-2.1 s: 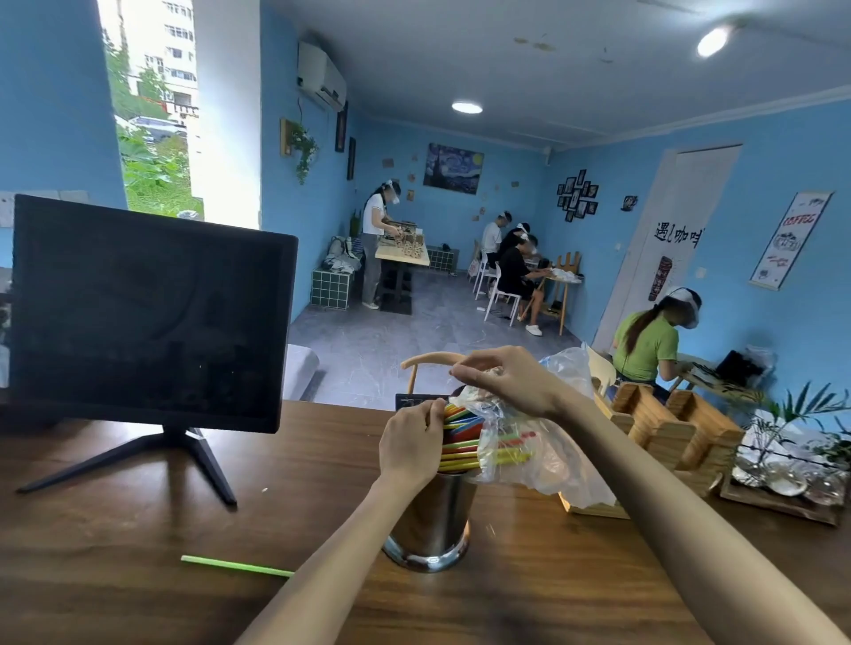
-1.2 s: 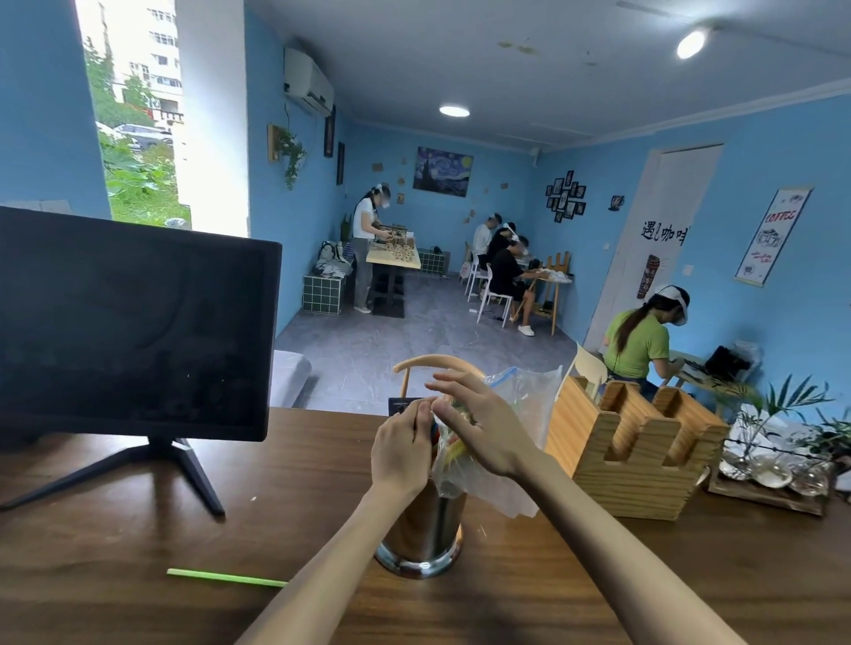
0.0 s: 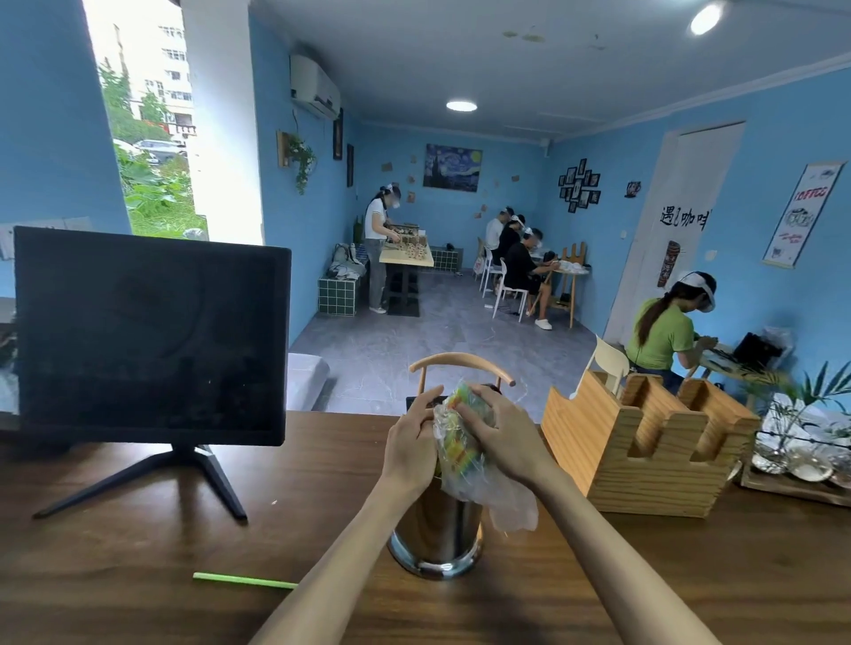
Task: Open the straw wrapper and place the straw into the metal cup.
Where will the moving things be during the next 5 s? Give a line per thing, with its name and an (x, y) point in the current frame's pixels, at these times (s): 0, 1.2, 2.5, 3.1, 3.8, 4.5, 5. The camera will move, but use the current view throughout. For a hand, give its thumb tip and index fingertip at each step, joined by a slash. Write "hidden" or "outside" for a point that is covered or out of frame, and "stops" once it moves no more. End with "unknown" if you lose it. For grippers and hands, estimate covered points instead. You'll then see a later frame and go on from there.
bundle of colorful straws: (456, 439) (453, 439) (473, 439) (482, 445) (488, 447) (472, 446) (476, 447)
clear plastic bag: (488, 468) (491, 462) (516, 473) (514, 514) (520, 541) (538, 489) (572, 536)
green straw: hidden hidden hidden (496, 420) (498, 412) (524, 401) (548, 475)
left hand: (431, 417)/(446, 386) (428, 410)/(430, 389) (480, 408)/(492, 393) (484, 427)/(492, 419) (495, 458)/(490, 429) (463, 438)/(457, 415) (473, 441)/(460, 404)
right hand: (455, 405)/(459, 387) (446, 385)/(447, 383) (501, 402)/(526, 378) (524, 464)/(513, 462) (481, 484)/(493, 457) (576, 417)/(572, 419) (596, 460)/(592, 460)

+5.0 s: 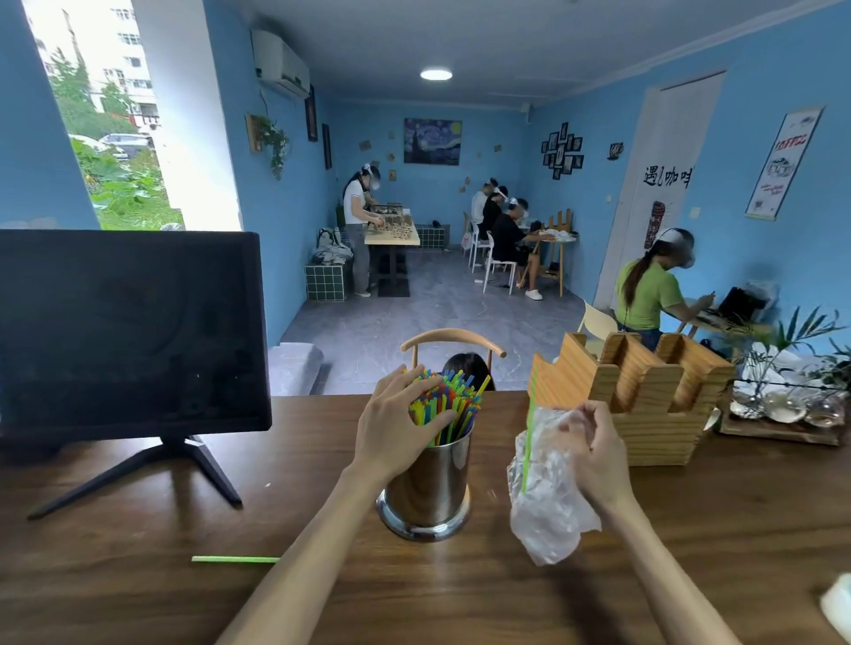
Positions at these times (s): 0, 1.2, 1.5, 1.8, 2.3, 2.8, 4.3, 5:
bundle of colorful straws: (445, 411) (451, 415) (451, 415) (451, 415) (451, 415) (451, 415) (426, 413) (414, 462)
clear plastic bag: (551, 489) (545, 532) (583, 540) (588, 544) (625, 540) (636, 524) stops
green straw: (529, 436) (493, 420) (503, 405) (494, 399) (464, 407) (426, 348) hidden hidden
left hand: (454, 409)/(440, 375) (484, 367)/(490, 354) (471, 353)/(473, 336) (462, 345)/(460, 320) (441, 340)/(433, 319) (400, 288)/(396, 273) (413, 373)/(418, 365) (384, 407)/(405, 404)
right hand: (575, 418)/(571, 418) (562, 457)/(556, 442) (590, 471)/(587, 459) (594, 477)/(591, 464) (565, 464)/(551, 438) (450, 371)/(446, 363) (438, 373)/(436, 365) (438, 412)/(433, 412)

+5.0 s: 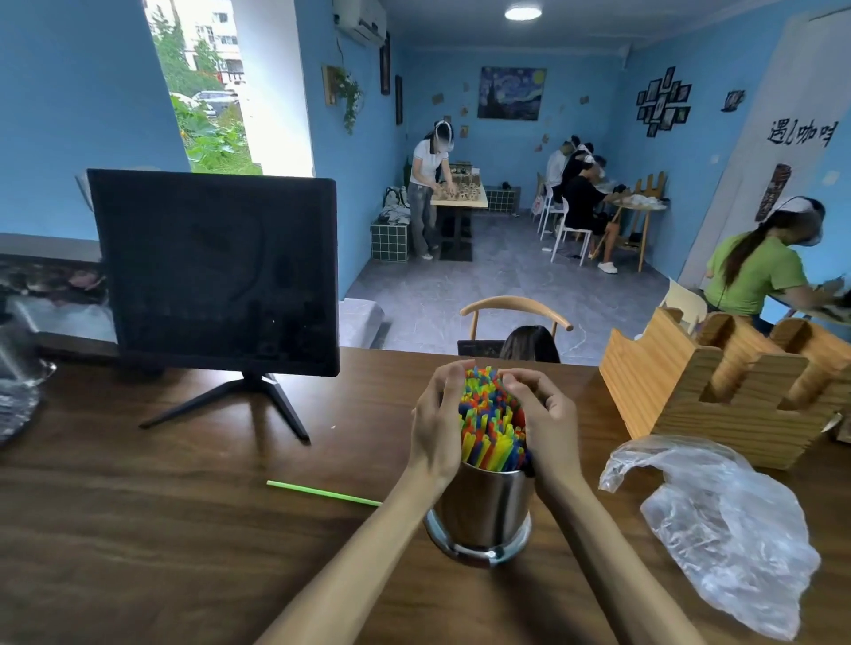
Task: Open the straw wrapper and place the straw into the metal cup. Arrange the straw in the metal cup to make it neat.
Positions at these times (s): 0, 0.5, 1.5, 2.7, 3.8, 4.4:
bundle of colorful straws: (488, 426) (482, 430) (470, 434) (465, 429) (469, 441) (462, 442)
green straw: (330, 495) (330, 495) (365, 328) hidden hidden hidden
left hand: (453, 367)/(473, 366) (384, 459)/(397, 452) (407, 348)/(417, 350) (447, 397)/(449, 383) (446, 378)/(467, 378) (457, 366)/(471, 359)
right hand: (508, 378)/(502, 378) (519, 383)/(506, 384) (515, 388)/(497, 392) (504, 388)/(505, 375) (504, 379)/(485, 387) (458, 388)/(469, 363)

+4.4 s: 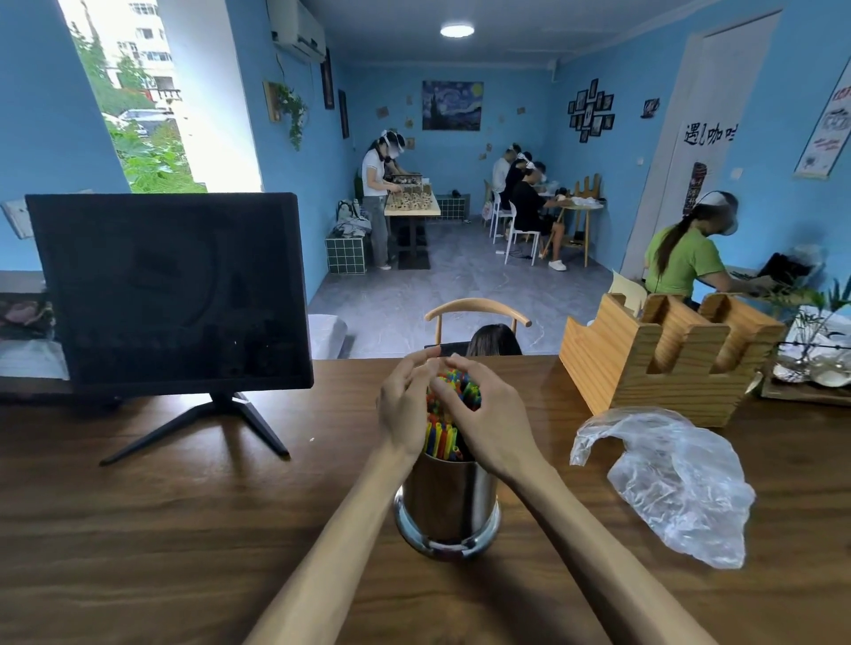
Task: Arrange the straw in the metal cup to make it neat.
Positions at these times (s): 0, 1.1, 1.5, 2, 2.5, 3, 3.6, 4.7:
orange straw: hidden hidden hidden hidden hidden hidden (478, 339) (410, 313)
left hand: (433, 360)/(445, 353) (411, 378)/(435, 376) (424, 379)/(436, 368) (424, 390)/(437, 378) (429, 389)/(435, 378) (445, 393)/(439, 385) (459, 376)/(464, 374) (403, 286)/(366, 239)
right hand: (436, 380)/(443, 356) (435, 401)/(437, 370) (460, 376)/(438, 369) (484, 389)/(470, 380) (476, 401)/(470, 393) (463, 393)/(465, 391) (504, 291)/(493, 282) (446, 392)/(452, 380)

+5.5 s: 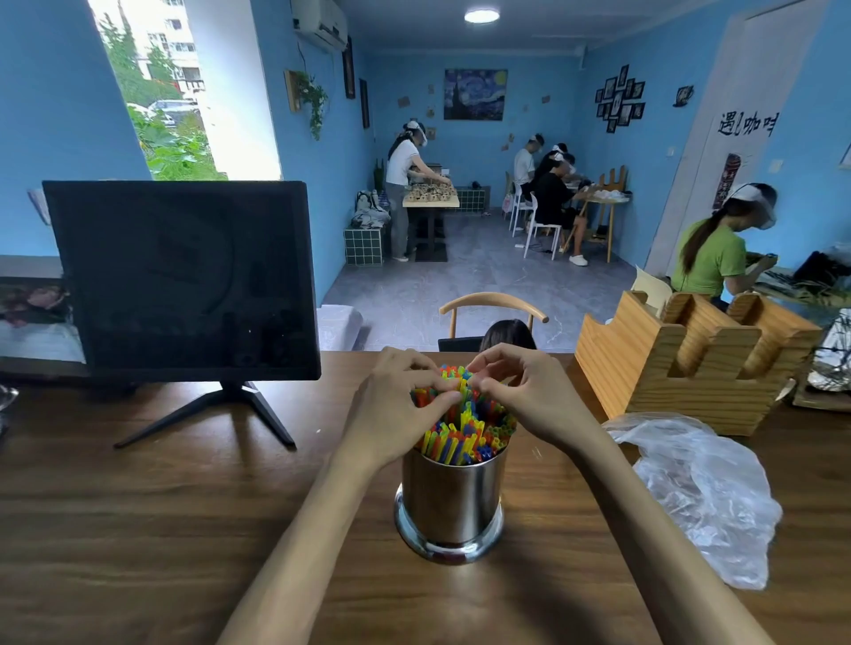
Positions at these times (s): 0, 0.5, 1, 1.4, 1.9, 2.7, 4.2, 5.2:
green straw: hidden hidden (465, 372) (482, 334) (454, 334) (439, 358) hidden hidden
yellow straw: hidden hidden hidden hidden hidden hidden (455, 311) (462, 395)
left hand: (456, 392)/(453, 385) (454, 366)/(452, 337) (453, 366)/(455, 348) (443, 349)/(454, 360) (393, 331)/(404, 314) (447, 323)/(444, 299) (392, 299)/(385, 297) (453, 379)/(454, 366)
right hand: (475, 379)/(471, 371) (462, 355)/(459, 356) (468, 340)/(464, 350) (517, 274)/(500, 285) (508, 329)/(506, 336) (469, 395)/(465, 392) (521, 317)/(500, 318) (471, 380)/(470, 382)

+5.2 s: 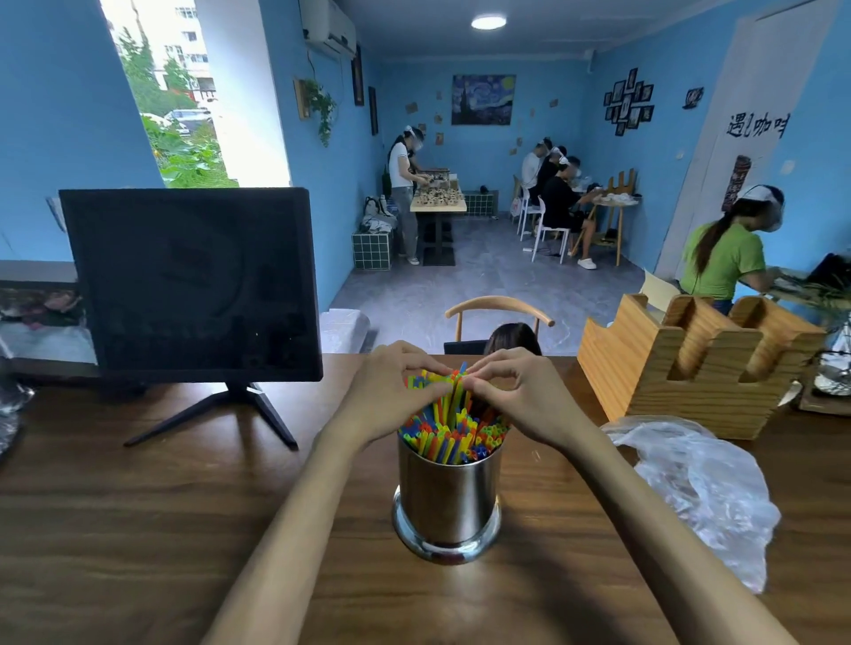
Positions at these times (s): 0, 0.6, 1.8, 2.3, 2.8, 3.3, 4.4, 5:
bundle of colorful straws: (452, 424) (452, 425) (455, 429) (451, 435) (454, 435) (453, 442) (442, 436) (442, 436)
left hand: (449, 380)/(450, 368) (457, 387)/(448, 376) (442, 379)/(430, 373) (435, 379)/(437, 366) (451, 402)/(458, 385) (472, 425)/(470, 412) (442, 381)/(444, 366) (403, 293)/(395, 279)
right hand: (467, 382)/(465, 383) (467, 383)/(461, 376) (552, 286)/(541, 286) (446, 374)/(448, 365) (472, 372)/(460, 373) (469, 379)/(456, 381) (449, 391)/(438, 388) (475, 355)/(471, 360)

